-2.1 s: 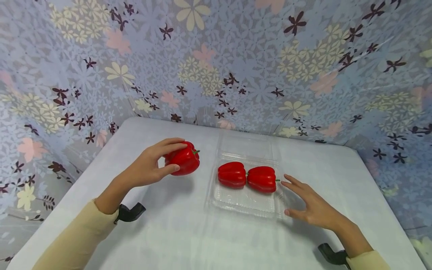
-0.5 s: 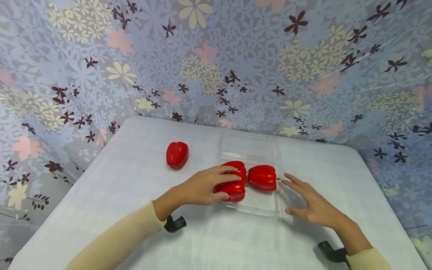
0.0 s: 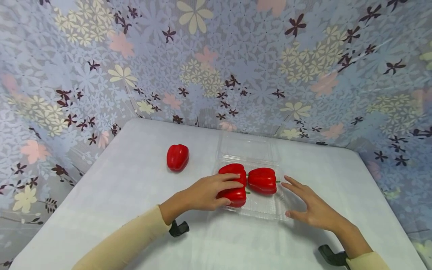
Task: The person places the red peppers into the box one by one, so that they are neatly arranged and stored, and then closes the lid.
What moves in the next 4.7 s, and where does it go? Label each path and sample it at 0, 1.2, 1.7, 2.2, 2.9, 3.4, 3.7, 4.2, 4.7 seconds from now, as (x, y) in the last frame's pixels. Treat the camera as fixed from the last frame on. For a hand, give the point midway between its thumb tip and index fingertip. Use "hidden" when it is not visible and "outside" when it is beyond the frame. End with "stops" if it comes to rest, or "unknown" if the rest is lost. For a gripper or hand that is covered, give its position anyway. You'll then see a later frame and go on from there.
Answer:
left hand: (241, 194) (241, 197) (240, 198) (239, 197) (200, 172) (184, 156) (188, 153) (187, 155) (185, 155)

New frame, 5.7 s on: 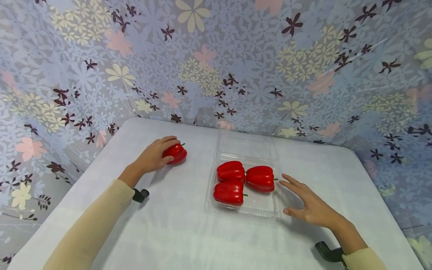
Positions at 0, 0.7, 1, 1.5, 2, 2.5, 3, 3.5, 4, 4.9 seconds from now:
red bell pepper: (174, 153) (188, 149) (193, 153) (206, 155) (219, 164) (244, 180) (262, 189) (265, 196) (265, 197) (262, 199)
left hand: (183, 151) (196, 150) (202, 152) (216, 156) (232, 164) (256, 180) (272, 188) (276, 195) (274, 197) (269, 201)

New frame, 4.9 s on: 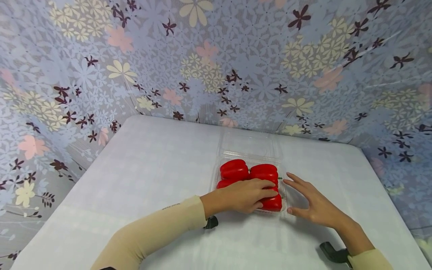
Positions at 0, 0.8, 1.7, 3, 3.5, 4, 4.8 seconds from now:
left hand: (273, 201) (246, 168) (217, 146) (225, 146) (226, 140) stops

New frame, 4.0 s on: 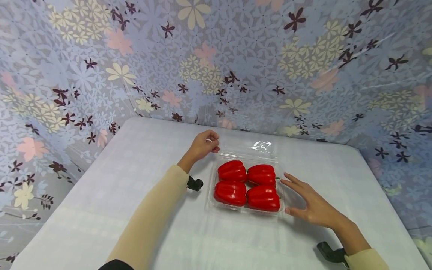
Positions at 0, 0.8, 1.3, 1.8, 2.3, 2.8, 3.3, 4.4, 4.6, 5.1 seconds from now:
left hand: (224, 141) (223, 141) (224, 141) (223, 140) (225, 129) (225, 122) (223, 123) (225, 124) (225, 124) (225, 132)
right hand: (285, 194) (296, 153) (289, 141) (289, 141) (295, 134) (299, 126) (301, 130) (300, 132) (300, 132) (301, 142)

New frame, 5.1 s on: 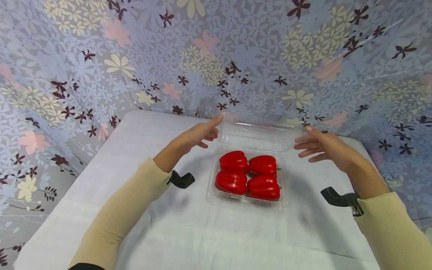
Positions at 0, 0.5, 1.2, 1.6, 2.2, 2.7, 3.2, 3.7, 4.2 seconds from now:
left hand: (225, 125) (225, 135) (223, 151) (224, 159) (221, 171) stops
right hand: (303, 135) (303, 149) (301, 163) (297, 170) (290, 180) (288, 186) stops

